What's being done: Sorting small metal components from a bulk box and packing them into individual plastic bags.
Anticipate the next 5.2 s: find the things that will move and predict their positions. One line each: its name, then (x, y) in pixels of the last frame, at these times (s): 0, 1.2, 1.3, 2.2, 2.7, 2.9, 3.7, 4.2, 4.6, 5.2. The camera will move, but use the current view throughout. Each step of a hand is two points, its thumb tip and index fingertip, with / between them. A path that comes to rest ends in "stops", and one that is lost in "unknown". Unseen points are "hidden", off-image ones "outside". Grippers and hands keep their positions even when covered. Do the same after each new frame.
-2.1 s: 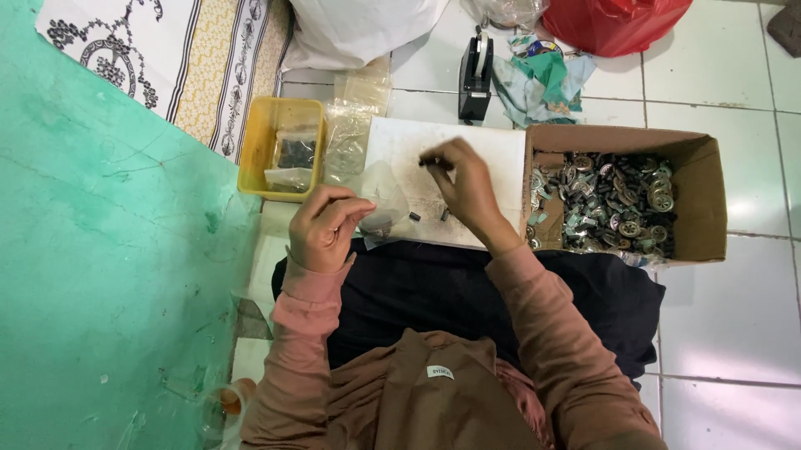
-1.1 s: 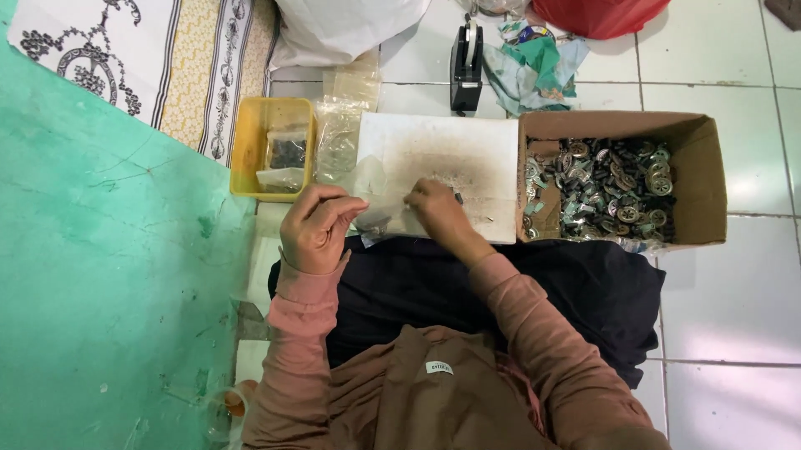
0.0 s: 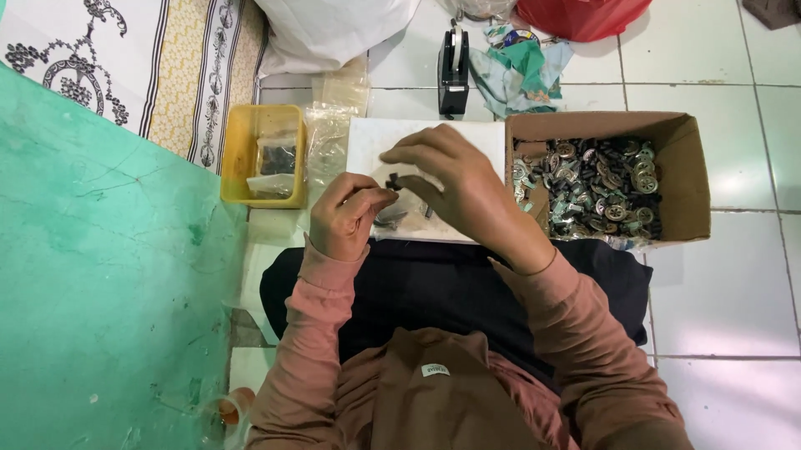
clear plastic bag of dark parts: (393, 210) (403, 202) (405, 200) (417, 214) (460, 173) (468, 182) (461, 205) (460, 208) (444, 205) (465, 219)
small dark metal part: (428, 212) (461, 170) (442, 163) hidden hidden hidden hidden hidden hidden hidden
left hand: (392, 188)/(396, 194) (396, 192)/(404, 200) (398, 191)/(406, 199) (385, 216)/(350, 167) (429, 223)/(407, 196) (451, 238)/(438, 211) (448, 237)/(437, 196) (463, 259)/(448, 213) (447, 241)/(434, 212) (466, 248)/(463, 211)
right hand: (403, 174)/(385, 158) (457, 175)/(454, 163) (440, 164)/(433, 151) (422, 198)/(424, 196) (509, 155)/(502, 153) (488, 161)/(484, 160) (506, 179)/(511, 173) (476, 175)/(471, 169) (467, 183)/(464, 177) (476, 147)/(488, 117)

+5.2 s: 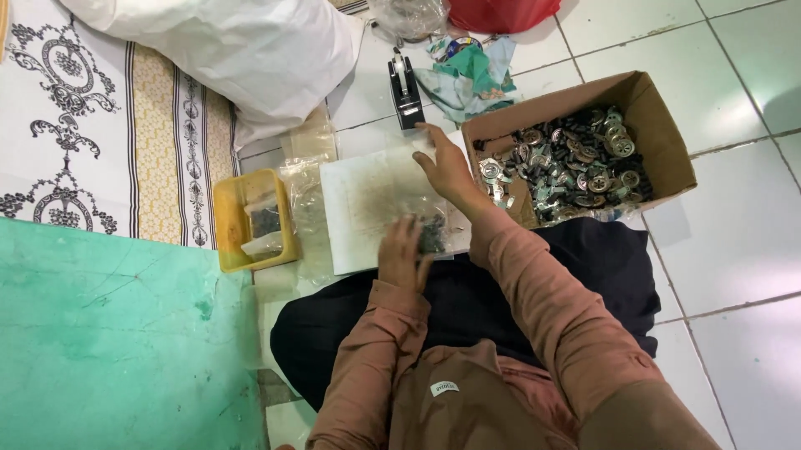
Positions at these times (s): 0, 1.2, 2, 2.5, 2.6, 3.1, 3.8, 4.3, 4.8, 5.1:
left hand: (436, 251)/(422, 218) (416, 227)/(417, 201) (414, 222)/(415, 195) (401, 222)/(396, 199) (404, 221)/(408, 203) (405, 220)/(411, 202) (397, 200)/(386, 197) (382, 205)/(394, 201) (401, 211)/(394, 205) (401, 210)/(399, 201)
right hand: (416, 155)/(419, 124) (408, 195)/(396, 172) (417, 180)/(405, 165) (433, 198)/(410, 194) (430, 195)/(410, 194) (424, 192)/(422, 180) (427, 195)/(420, 187) (419, 188)/(422, 193) (428, 206)/(427, 195) (426, 207)/(423, 198)

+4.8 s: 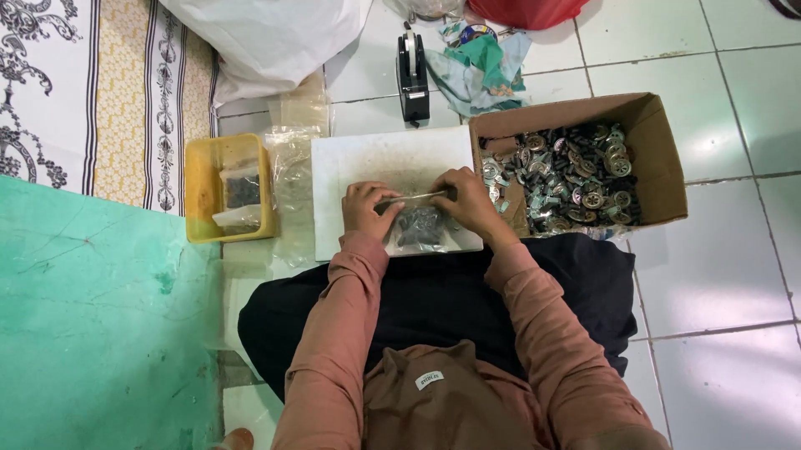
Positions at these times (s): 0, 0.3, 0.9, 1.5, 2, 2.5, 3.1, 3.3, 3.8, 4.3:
clear plastic bag of dark parts: (419, 224) (418, 223) (417, 226) (418, 225) (418, 211) (412, 205) (413, 205) (412, 205) (416, 203) (420, 203)
strip of clear tape: hidden hidden hidden hidden hidden hidden (417, 92) (421, 110) (425, 121) (426, 149)
left hand: (404, 203)/(398, 196) (404, 202)/(404, 193) (395, 202)/(402, 206) (428, 237)/(423, 210) (422, 223)/(419, 200) (414, 220)/(413, 199) stops
right hand: (434, 203)/(434, 192) (431, 204)/(431, 194) (432, 203)/(426, 205) (431, 226)/(431, 211) (425, 215)/(425, 200) (434, 103)/(439, 95) (421, 94)/(429, 99) (426, 99)/(433, 108) (423, 114)/(441, 121) (425, 145)/(429, 153)

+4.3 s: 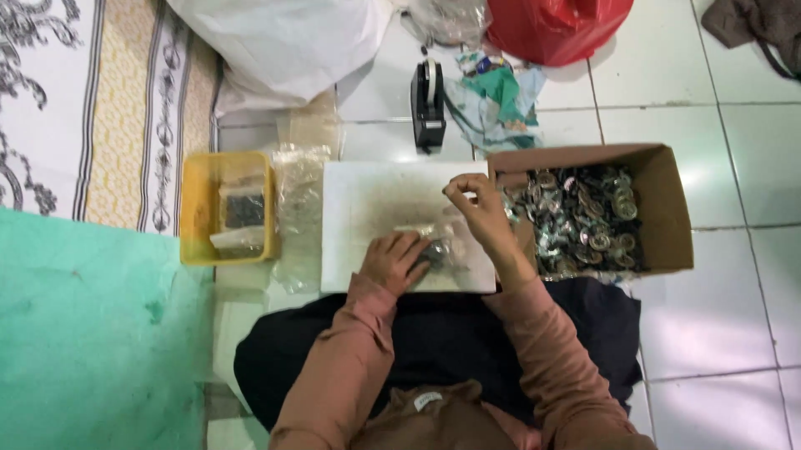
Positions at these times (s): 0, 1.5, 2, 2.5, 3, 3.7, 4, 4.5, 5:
clear plastic bag of dark parts: (436, 247) (427, 253) (432, 285) (448, 310) (452, 321) (438, 246) (434, 248) (443, 248) (342, 216)
strip of clear tape: (447, 193) (428, 237) hidden hidden hidden hidden hidden hidden hidden
left hand: (433, 263)/(429, 238) (433, 273)/(426, 250) (446, 289)/(429, 265) (447, 324)/(429, 304) (456, 329)/(436, 305) (440, 268)/(425, 231) (437, 270)/(431, 236) (426, 265)/(391, 218) (320, 220)/(296, 193)
right hand: (447, 189)/(449, 195) (430, 242)/(442, 234) (455, 287)/(458, 274) (470, 337)/(472, 320) (471, 330)/(473, 324) (448, 271)/(455, 230) (444, 273)/(448, 235) (451, 256)/(464, 231) (350, 223)/(354, 196)

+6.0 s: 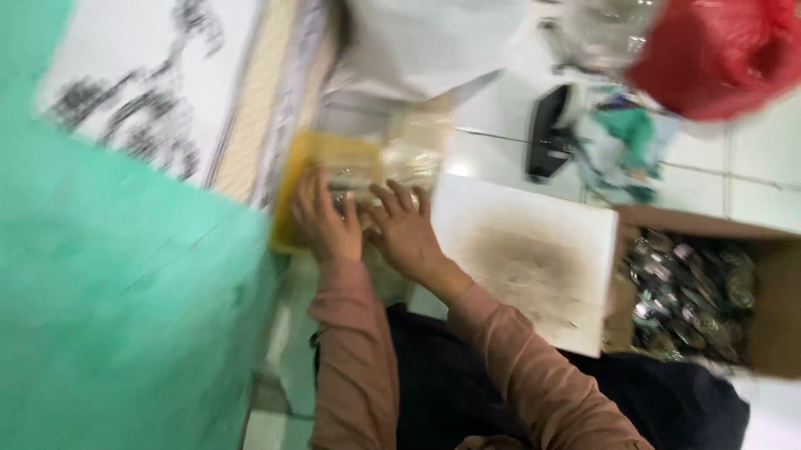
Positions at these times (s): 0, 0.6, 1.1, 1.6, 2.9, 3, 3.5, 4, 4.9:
clear plastic bag of dark parts: (349, 196) (308, 216) stops
green and pale blue cloth: (632, 135) (602, 123) (627, 126) (533, 349) (521, 402) (554, 407) (549, 415) (584, 426) (589, 391)
left hand: (355, 192)/(326, 168) (568, 276)/(567, 229) (586, 280)/(575, 218) (526, 301)/(537, 274) outside/(499, 440) outside (520, 422)/(518, 355) outside outside
right hand: (369, 237)/(363, 209) (597, 163)/(606, 145) (653, 144)/(676, 118) outside outside outside outside outside (653, 412)/(628, 420)

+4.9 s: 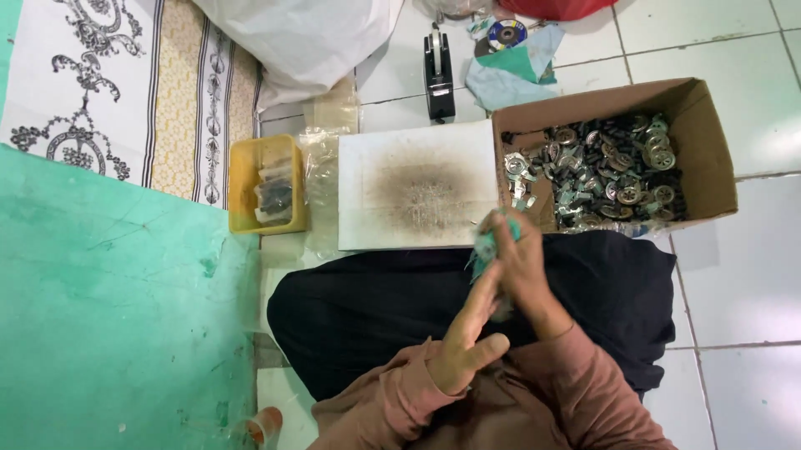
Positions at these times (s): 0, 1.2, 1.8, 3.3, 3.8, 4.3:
green and pale blue cloth: (492, 246) (478, 267) (491, 257) (468, 307) (476, 282) (411, 263)
left hand: (500, 338)/(497, 265) (466, 367)/(447, 258) (452, 354)/(467, 257) (484, 283)/(413, 227) (483, 286)/(451, 229) (402, 284)/(391, 249)
right hand: (493, 218)/(483, 234) (482, 262)/(467, 260) (486, 255)/(479, 237) (474, 291)/(448, 276) (479, 279)/(460, 274) (425, 338)/(423, 281)

